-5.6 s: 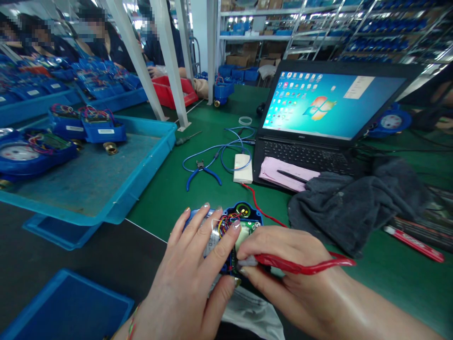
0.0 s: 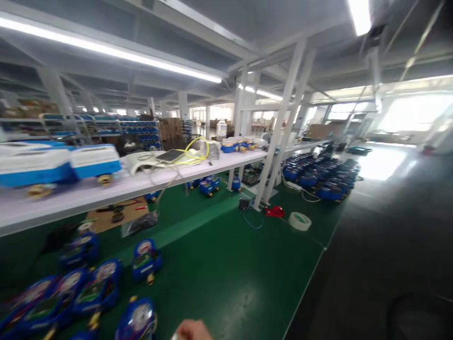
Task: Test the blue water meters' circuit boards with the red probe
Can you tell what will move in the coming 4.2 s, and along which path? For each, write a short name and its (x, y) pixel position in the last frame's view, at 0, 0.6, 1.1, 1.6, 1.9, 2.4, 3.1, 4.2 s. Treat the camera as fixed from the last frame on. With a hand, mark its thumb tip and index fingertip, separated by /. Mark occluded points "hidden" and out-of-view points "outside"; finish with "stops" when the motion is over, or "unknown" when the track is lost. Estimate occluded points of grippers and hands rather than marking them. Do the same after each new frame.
blue water meter with exposed circuit board: hidden hidden (216, 266) (197, 242) (187, 236) (173, 226) (173, 226) hidden
blue water meter with exposed circuit board: (145, 259) (145, 259) (145, 259) (152, 255) (151, 255) (151, 232) (151, 235) hidden
blue water meter with exposed circuit board: (137, 321) (137, 321) (137, 321) (137, 321) (137, 321) (142, 324) (150, 328) (178, 289)
blue water meter with exposed circuit board: (99, 286) (99, 286) (99, 286) (99, 286) (99, 286) (99, 286) outside (115, 319)

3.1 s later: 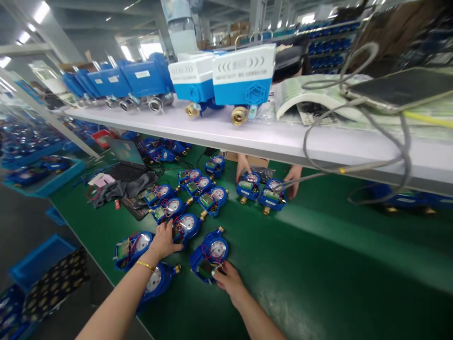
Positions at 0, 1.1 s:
blue water meter with exposed circuit board: (210, 257) (240, 261)
blue water meter with exposed circuit board: (182, 230) (193, 235)
left hand: (180, 235)/(175, 223) (185, 253)/(184, 226)
right hand: (214, 265)/(214, 260) (250, 266)/(248, 269)

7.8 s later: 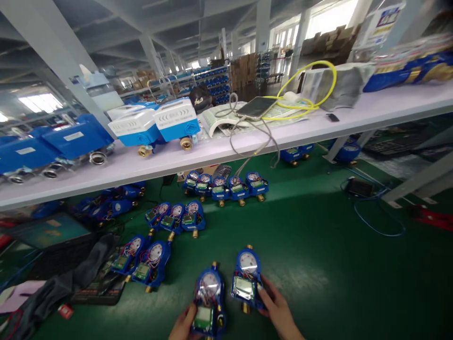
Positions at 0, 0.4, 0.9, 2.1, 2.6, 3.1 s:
blue water meter with exposed circuit board: (151, 263) (151, 263) (151, 263) (182, 287) (270, 252) (264, 210)
blue water meter with exposed circuit board: (128, 255) (128, 255) (128, 255) (132, 271) (179, 282) (235, 294)
blue water meter with exposed circuit board: hidden (215, 230) (214, 218) stops
blue water meter with exposed circuit board: (246, 279) (240, 227) (236, 216) stops
right hand: (260, 285)/(260, 278) (251, 228)/(250, 228) (259, 227)/(258, 229) (205, 293)/(207, 292) (285, 257)/(283, 258) (274, 220)/(272, 221)

